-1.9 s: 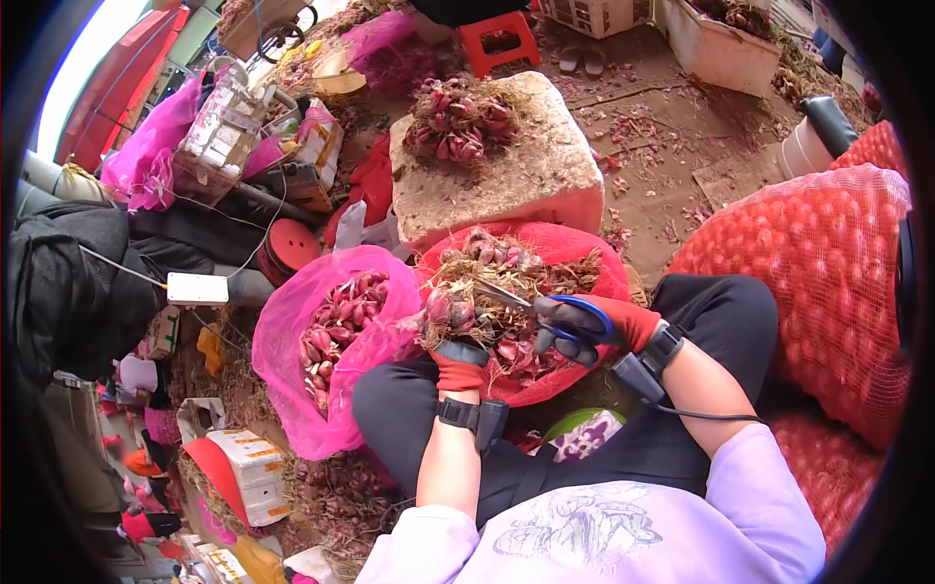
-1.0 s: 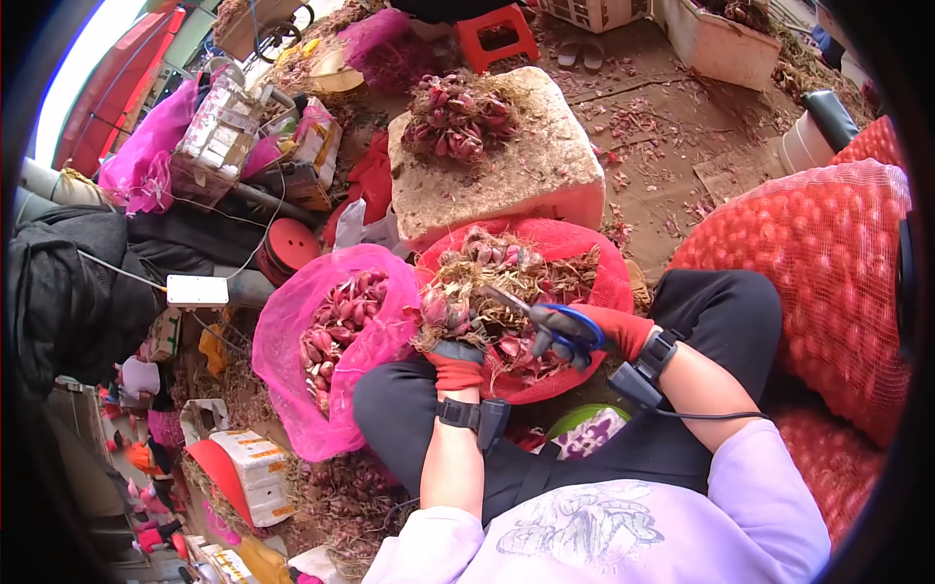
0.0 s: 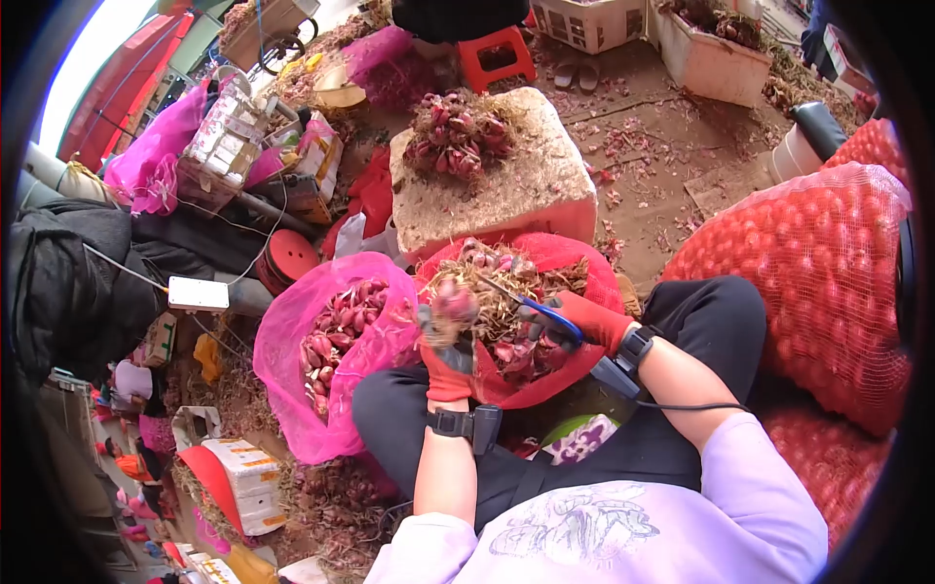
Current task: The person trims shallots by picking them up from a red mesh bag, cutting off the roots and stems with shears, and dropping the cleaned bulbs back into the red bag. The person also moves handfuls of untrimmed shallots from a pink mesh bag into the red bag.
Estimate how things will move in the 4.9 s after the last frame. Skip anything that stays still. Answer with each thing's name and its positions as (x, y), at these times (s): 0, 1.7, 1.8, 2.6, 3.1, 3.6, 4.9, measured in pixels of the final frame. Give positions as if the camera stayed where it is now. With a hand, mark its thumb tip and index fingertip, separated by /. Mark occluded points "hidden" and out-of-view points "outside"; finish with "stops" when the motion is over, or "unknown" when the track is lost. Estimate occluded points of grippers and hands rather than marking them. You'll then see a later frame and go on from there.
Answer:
blue-handled scissors: (532, 305) (587, 225) (608, 222) (544, 283) (545, 282) (559, 269) (530, 284)
shallot bunch with dry stems: (460, 302) (487, 293) (488, 290) (431, 289) stops
red shallot bulb: hidden (557, 259) (572, 256) (519, 311) (519, 313) (526, 314) (508, 313)
left hand: (437, 314)/(445, 300) (439, 292)/(457, 285) (438, 287)/(446, 280) (511, 312)/(525, 303) (500, 306)/(522, 303) (508, 300)/(529, 299) (493, 307)/(506, 301)
right hand: (526, 317)/(536, 337) (567, 246)/(559, 250) (583, 233)/(575, 239) (542, 314)/(536, 314) (533, 317)/(537, 313) (549, 293)/(541, 298) (525, 306)/(530, 296)

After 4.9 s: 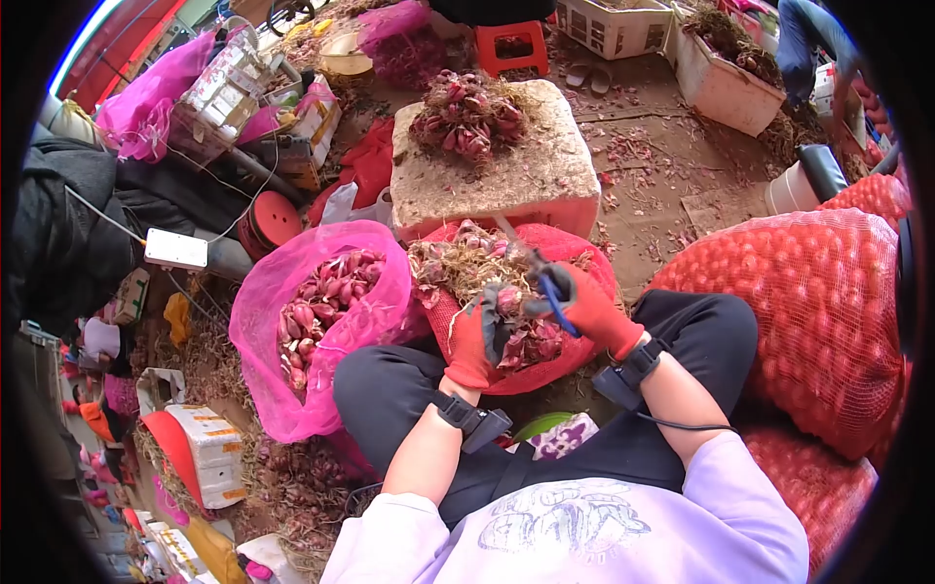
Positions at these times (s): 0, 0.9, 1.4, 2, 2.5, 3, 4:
blue-handled scissors: (539, 274) (537, 300) (543, 294) (543, 291) (562, 265) (527, 300) (561, 268)
red shallot bulb: (510, 301) (481, 275) (492, 279) (475, 279) (524, 295) (475, 279) (526, 303)
left hand: (496, 293)/(507, 288) (482, 286)/(481, 263) (495, 293)/(494, 267) (489, 292)/(481, 268) (525, 296)/(534, 289) (458, 277)/(472, 272) (510, 296)/(518, 282)
right hand: (532, 295)/(536, 286) (531, 343)/(556, 305) (550, 322)/(566, 305) (539, 317)/(547, 303) (549, 287)/(545, 286) (526, 331)/(546, 300) (545, 293)/(540, 298)

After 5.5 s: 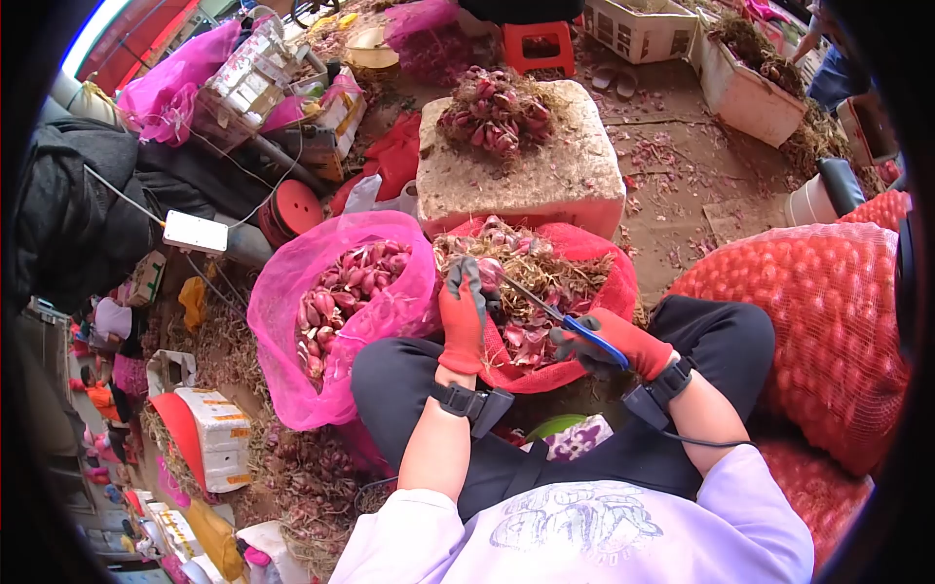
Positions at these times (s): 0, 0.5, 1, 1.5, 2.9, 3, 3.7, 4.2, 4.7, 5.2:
blue-handled scissors: (562, 318) (566, 302) (586, 291) (588, 273) (646, 254) (609, 257) (570, 280) (553, 286) (532, 309) (545, 284)
red shallot bulb: (489, 272) (514, 280) (551, 301) (560, 303) (495, 270) (495, 267) (554, 292) (501, 282) (475, 275) (496, 280)
left hand: (468, 268)/(482, 268) (523, 290)/(522, 268) (545, 311)/(547, 294) (548, 302)/(561, 296) (485, 285)/(490, 267) (476, 284)/(480, 265) (535, 292)/(543, 275) (483, 271)/(498, 256) (448, 272)/(459, 251) (476, 276)/(489, 255)
right hand: (560, 334)/(564, 348) (562, 306)/(558, 335) (569, 304)/(568, 300) (573, 290)/(567, 296) (614, 255)/(608, 259) (592, 269)/(595, 270) (561, 296)/(562, 290) (558, 319)/(573, 301) (549, 344)/(566, 317) (548, 320)/(562, 293)

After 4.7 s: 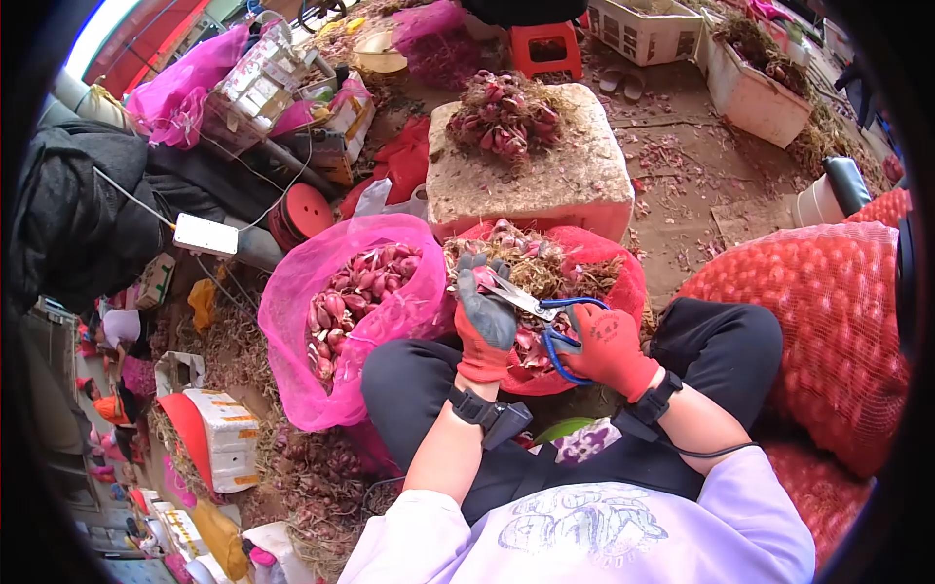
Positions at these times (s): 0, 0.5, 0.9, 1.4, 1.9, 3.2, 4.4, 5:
blue-handled scissors: (542, 311) (555, 286) (541, 314) (536, 319) (542, 317) (591, 281) (567, 294) (579, 288)
red shallot bulb: (485, 277) (506, 283) (475, 279) (471, 281) (475, 280) (559, 297) (515, 289) (516, 286)
left hand: (459, 274)/(469, 254) (487, 279)/(499, 258) (453, 280)/(478, 261) (465, 280)/(465, 264) (478, 283)/(478, 267) (555, 303)/(559, 278) (500, 280)/(512, 277) (497, 276)/(513, 270)
right hand: (558, 347)/(576, 319) (557, 322)/(572, 296) (553, 343)/(570, 319) (545, 353)/(568, 326) (547, 348)/(571, 330) (575, 290)/(579, 283) (578, 319)/(595, 293) (596, 309)/(609, 293)

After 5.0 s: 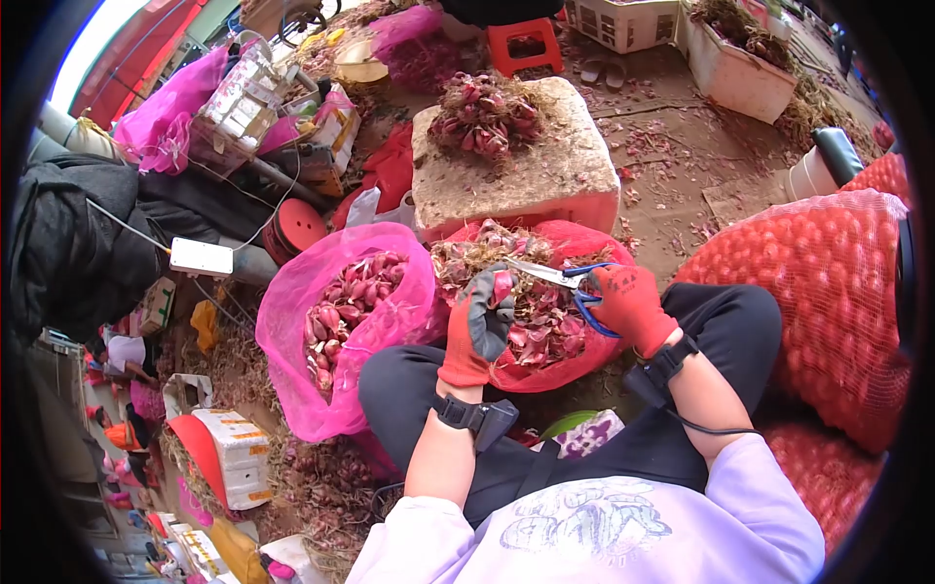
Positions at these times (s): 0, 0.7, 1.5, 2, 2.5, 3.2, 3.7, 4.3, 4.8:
blue-handled scissors: (567, 282) (546, 300) (594, 254) (579, 269) (552, 322) (563, 299) (567, 279) (606, 241) (616, 233)
red shallot bulb: (501, 285) (539, 321) (548, 282) (541, 300) (538, 306) (532, 287) (533, 284) hidden hidden
left hand: (482, 276)/(498, 269) (550, 315)/(561, 310) (549, 303)/(548, 266) (523, 285)/(551, 285) (524, 292)/(542, 289) (523, 290)/(537, 286) (534, 293)/(541, 292) (371, 281)/(394, 255) (568, 359)/(561, 333)
right hand: (585, 301)/(597, 284) (573, 307)/(574, 291) (572, 286)/(559, 264) (564, 298)/(563, 289) (552, 326)/(551, 313) (553, 309)/(556, 298) (559, 297)/(558, 299) (592, 260)/(586, 256) (600, 250)/(595, 247)

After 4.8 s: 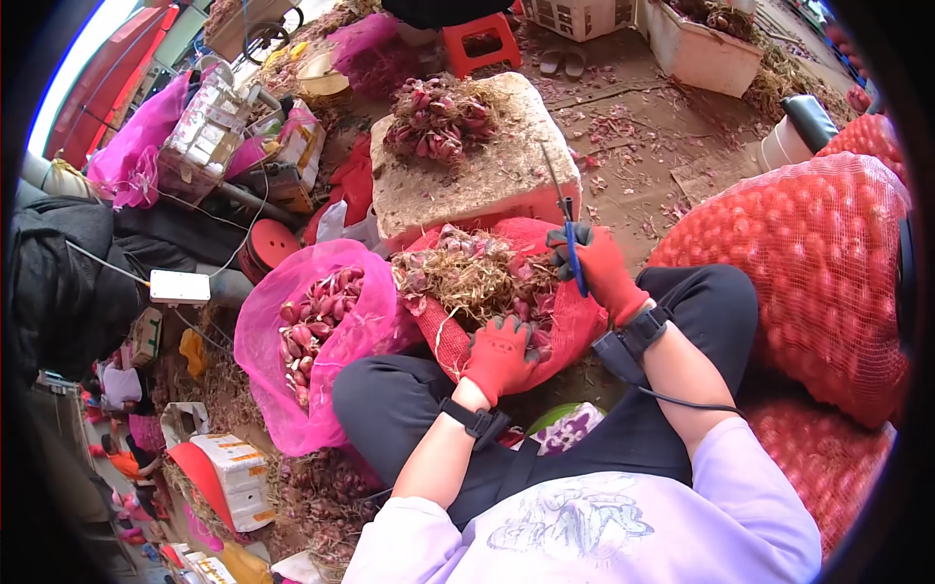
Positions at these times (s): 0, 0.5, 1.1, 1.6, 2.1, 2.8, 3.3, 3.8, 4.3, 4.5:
blue-handled scissors: (568, 226) (526, 259) (530, 270) (531, 270) (534, 264) (529, 265) (534, 275) (512, 288) (524, 300) (519, 296)
small red shallot bulb: hidden (522, 295) (491, 301) (513, 297) (497, 292) (495, 288) (458, 277) (466, 288) stops
left hand: (535, 356)/(527, 330) (525, 317)/(522, 297) (502, 319)/(507, 304) (518, 316)/(509, 285) (499, 303)/(501, 292) (490, 295)/(491, 278) (437, 278)/(459, 273) (447, 286)/(453, 280) stops
right hand: (553, 244)/(549, 242) (531, 277)/(540, 273) (515, 292)/(512, 279) (519, 287)/(515, 286) (518, 288)/(515, 283) (522, 283)/(514, 281) (516, 299)/(528, 278) (513, 318)/(540, 284) (512, 319)/(540, 312) (511, 326)/(537, 295)

